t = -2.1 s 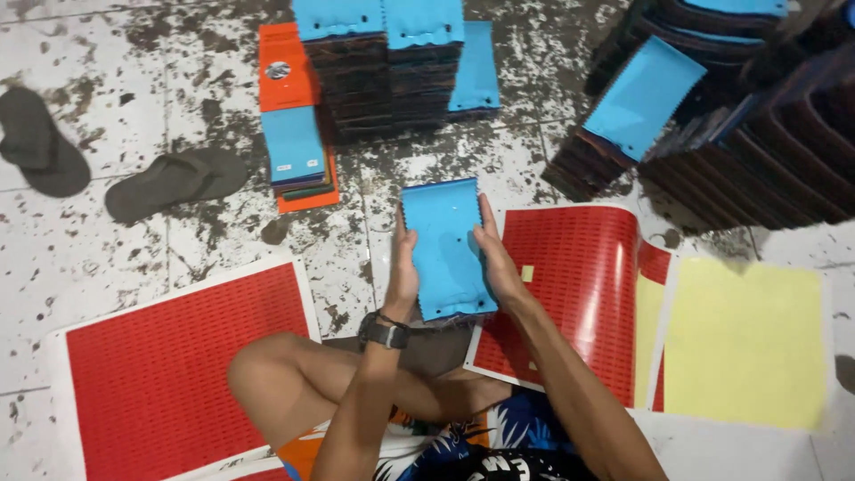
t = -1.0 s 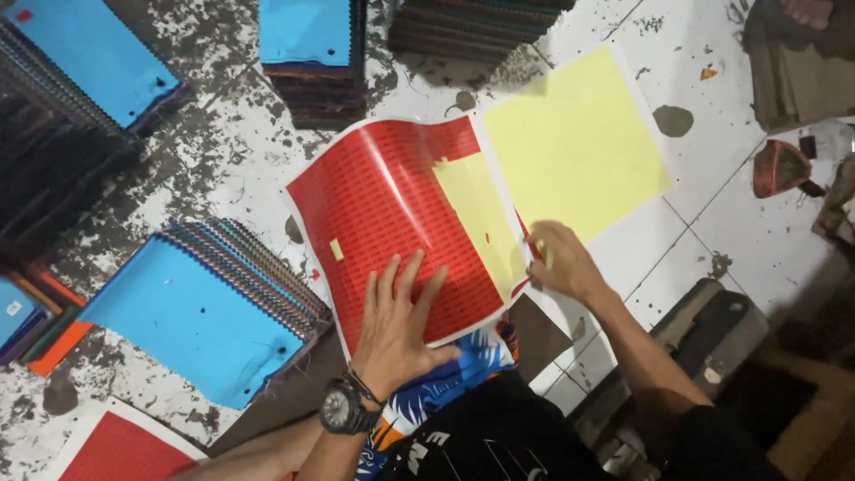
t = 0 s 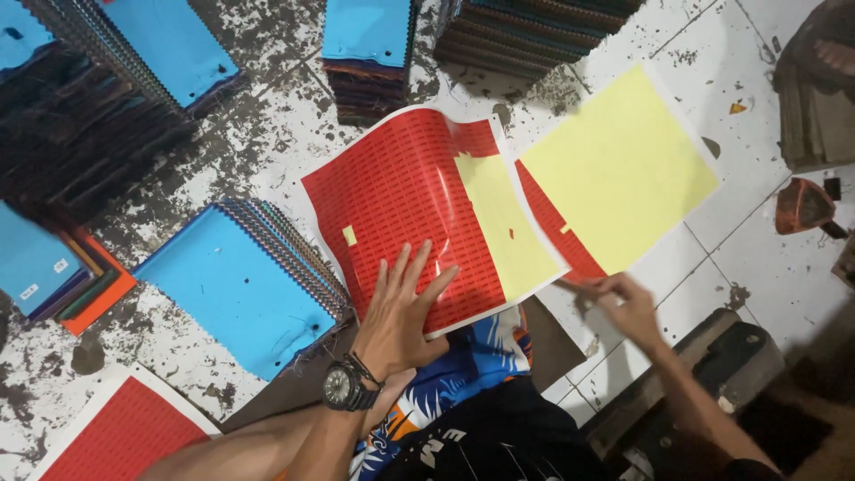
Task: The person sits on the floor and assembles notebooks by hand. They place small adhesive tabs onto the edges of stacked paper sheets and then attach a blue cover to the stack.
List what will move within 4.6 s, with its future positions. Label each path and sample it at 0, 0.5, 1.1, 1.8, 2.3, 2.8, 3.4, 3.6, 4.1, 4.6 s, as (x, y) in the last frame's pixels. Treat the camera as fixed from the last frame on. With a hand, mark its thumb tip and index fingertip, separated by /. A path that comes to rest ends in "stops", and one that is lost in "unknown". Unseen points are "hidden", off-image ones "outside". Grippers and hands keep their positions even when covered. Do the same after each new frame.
half-used red and yellow sticker sheet: (608, 187) (670, 163) (467, 199) (449, 231) (456, 221) (457, 215) (455, 205) stops
mostly full red sticker sheet with yellow patch: (427, 220) (446, 213) (352, 246) stops
left hand: (438, 341)/(458, 267) (438, 342)/(456, 272) (420, 293)/(415, 264) (414, 326)/(379, 294) (445, 309)/(428, 314) (460, 317)/(467, 277) (469, 301)/(473, 264) (477, 300)/(483, 264) (478, 299)/(496, 273) (474, 301)/(501, 277)
right hand: (595, 297)/(596, 289) (775, 198)/(787, 191) (428, 324)/(418, 315) (469, 256)/(476, 248) (534, 223)/(532, 244) (502, 240)/(513, 227) (523, 279)/(519, 271) (490, 304)/(503, 288) (488, 304)/(504, 293) (489, 303)/(501, 294)

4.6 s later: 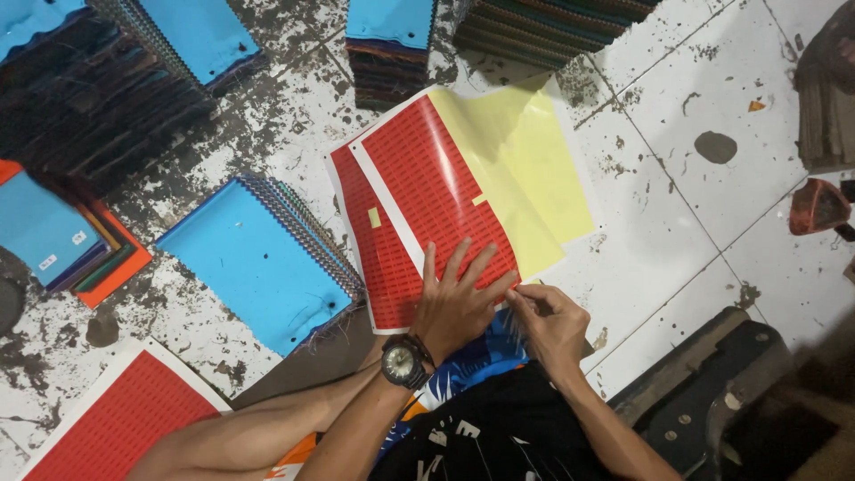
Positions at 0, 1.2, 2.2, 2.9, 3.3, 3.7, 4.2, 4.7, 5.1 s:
left hand: (490, 292)/(519, 269) (491, 290)/(501, 264) (514, 284)/(500, 249) (500, 291)/(511, 232) (487, 267)/(486, 233) (490, 271)/(498, 226) (496, 277)/(508, 239) (487, 272)/(471, 230) (484, 265)/(517, 246)
right hand: (505, 295)/(517, 287) (503, 285)/(520, 265) (526, 297)/(524, 271) (521, 276)/(528, 270) (492, 289)/(511, 266) (498, 282)/(514, 269) (501, 278)/(510, 274) (496, 281)/(510, 264) (492, 278)/(503, 269)

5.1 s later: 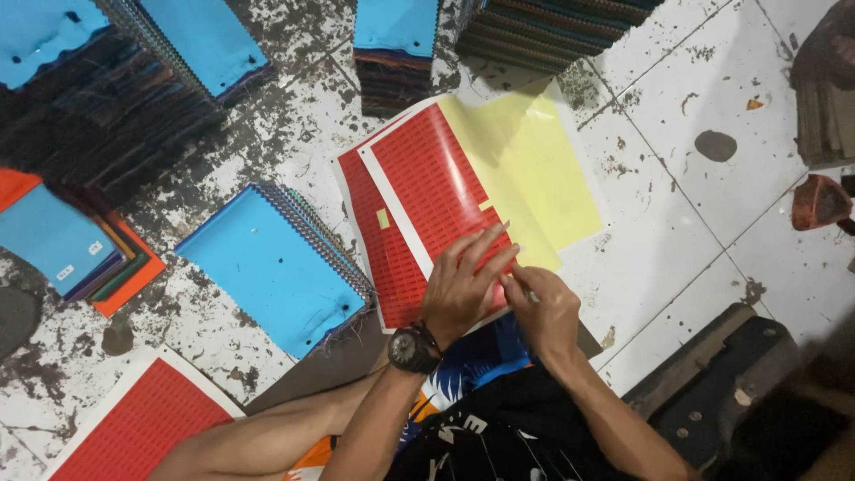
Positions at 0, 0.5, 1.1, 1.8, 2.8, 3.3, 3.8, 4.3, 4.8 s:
small red sticker: hidden hidden hidden hidden hidden (231, 311) (240, 290) (212, 243) (198, 245)
left hand: (490, 265)/(522, 245) (486, 265)/(455, 219) (478, 260)/(462, 211) (495, 263)/(482, 196) (253, 303)/(279, 227) (138, 358)/(223, 320) (153, 335)/(226, 303) (208, 303)/(202, 277) (210, 293)/(198, 258)
right hand: (497, 278)/(508, 269) (519, 283)/(512, 285) (486, 276)/(501, 259) (498, 277)/(505, 275) (383, 266)/(389, 219) (246, 308)/(239, 306) (256, 289)/(256, 286) (210, 248)/(220, 251) (235, 215)/(208, 204)

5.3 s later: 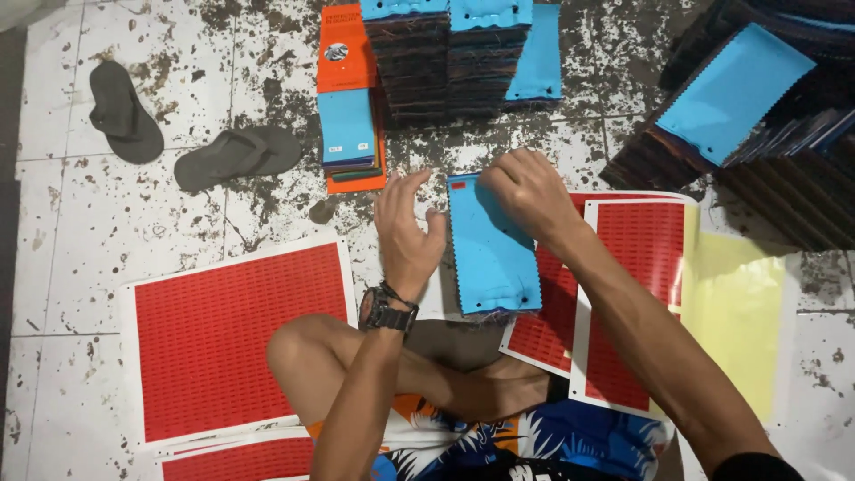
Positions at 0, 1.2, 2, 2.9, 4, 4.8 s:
small red sticker: hidden (444, 194) (459, 185) hidden hidden hidden
left hand: (429, 213)/(429, 174) (430, 215)/(437, 177) (428, 218)/(447, 198) (414, 209)/(426, 176) (436, 211)/(458, 192) (414, 191)/(411, 159)
right hand: (482, 176)/(486, 180) (485, 232)/(491, 228) (468, 191)/(467, 193) (479, 183)/(487, 190) (469, 198)/(469, 203) (484, 193)/(491, 202)

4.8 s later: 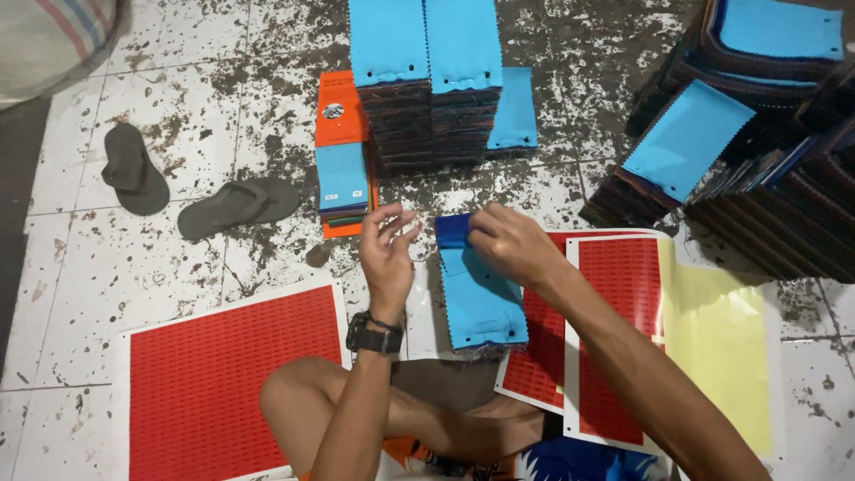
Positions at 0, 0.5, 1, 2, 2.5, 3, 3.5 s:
small red sticker: hidden (447, 244) (447, 226) hidden hidden hidden hidden
small red sticker: hidden hidden hidden (413, 264) (441, 258) (449, 225) hidden
left hand: (403, 235)/(399, 206) (419, 241)/(423, 208) (412, 251)/(436, 236) (408, 236)/(415, 214) (446, 204)/(452, 192) (426, 236)/(433, 230) (437, 254)/(443, 224)
right hand: (469, 235)/(475, 243) (457, 246)/(455, 245) (457, 233)/(458, 236) (462, 230)/(475, 240) (452, 261)/(445, 258) (459, 232)/(457, 233) (458, 226)/(458, 226)

